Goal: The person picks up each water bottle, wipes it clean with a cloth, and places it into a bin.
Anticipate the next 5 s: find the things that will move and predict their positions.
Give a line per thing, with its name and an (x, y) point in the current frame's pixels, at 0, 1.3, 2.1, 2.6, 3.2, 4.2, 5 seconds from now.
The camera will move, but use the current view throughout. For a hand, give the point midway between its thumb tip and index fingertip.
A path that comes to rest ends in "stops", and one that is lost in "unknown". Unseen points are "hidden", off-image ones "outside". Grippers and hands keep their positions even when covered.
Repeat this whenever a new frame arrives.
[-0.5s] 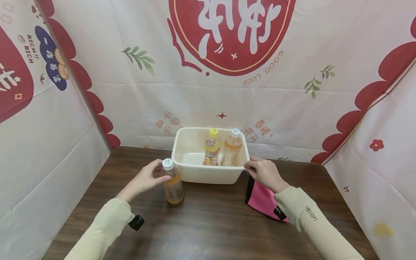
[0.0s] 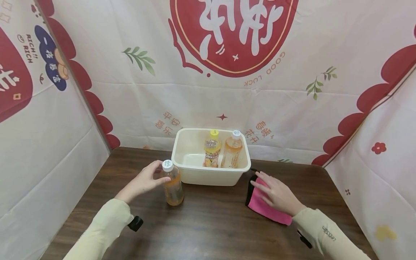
pink cloth with black trim: (264, 204) (265, 195) (267, 194) (267, 193) (257, 194) (187, 175) (185, 186)
right hand: (261, 190) (262, 201) (264, 196) (266, 192) (260, 196) (192, 176) (188, 188)

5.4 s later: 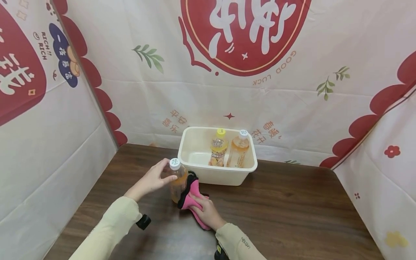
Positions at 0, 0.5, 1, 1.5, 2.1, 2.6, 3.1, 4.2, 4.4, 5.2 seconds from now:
pink cloth with black trim: (192, 199) (191, 194) (186, 175) (190, 185) (192, 199) (189, 188) (187, 175) (192, 199) (193, 200) (196, 186)
right hand: (195, 198) (194, 196) (191, 178) (194, 189) (194, 201) (192, 190) (191, 178) (195, 200) (196, 201) (200, 190)

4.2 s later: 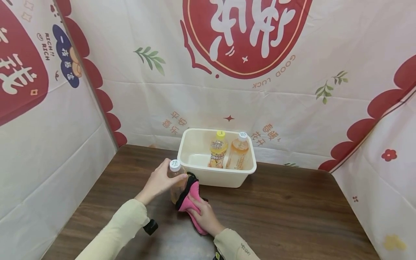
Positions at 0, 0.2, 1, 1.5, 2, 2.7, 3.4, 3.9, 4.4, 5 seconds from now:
pink cloth with black trim: (191, 200) (193, 201) (196, 187) (184, 173) (189, 181) (191, 199) (186, 178) (186, 177) (189, 198) (189, 197)
right hand: (194, 201) (195, 202) (200, 191) (190, 176) (192, 183) (194, 201) (189, 179) (189, 177) (192, 199) (192, 198)

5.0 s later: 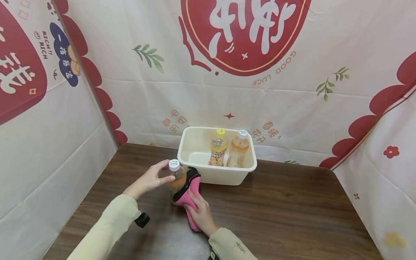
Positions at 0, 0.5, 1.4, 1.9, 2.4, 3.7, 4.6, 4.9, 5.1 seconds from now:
white-capped bottle of amber drink: (177, 183) (176, 191) (177, 182) (177, 183) (177, 185) (173, 191) (175, 187) stops
pink cloth with black trim: (189, 196) (187, 186) (189, 190) (190, 197) (193, 199) (181, 176) (188, 199) (188, 199) (188, 193)
right hand: (193, 196) (190, 184) (192, 192) (193, 199) (196, 200) (185, 179) (191, 201) (191, 200) (191, 193)

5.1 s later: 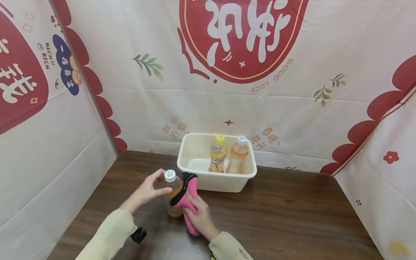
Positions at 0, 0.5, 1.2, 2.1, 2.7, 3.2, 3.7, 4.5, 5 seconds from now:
pink cloth with black trim: (187, 199) (183, 184) (188, 197) (188, 206) (183, 185) (187, 195) (187, 206) (192, 206) (192, 190)
right hand: (191, 200) (185, 184) (190, 199) (191, 207) (185, 185) (189, 198) (190, 208) (195, 207) (195, 191)

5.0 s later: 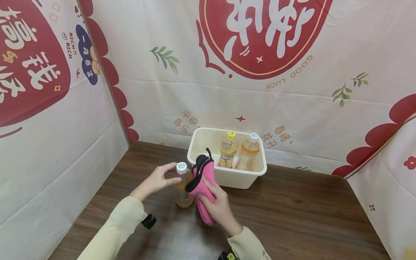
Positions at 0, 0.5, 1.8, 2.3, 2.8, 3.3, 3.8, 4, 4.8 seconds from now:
pink cloth with black trim: (203, 184) (193, 177) (196, 198) (193, 180) (192, 177) (195, 194) (196, 199) (196, 198) (192, 178)
right hand: (206, 185) (195, 179) (199, 200) (196, 184) (195, 181) (198, 196) (199, 201) (199, 199) (195, 182)

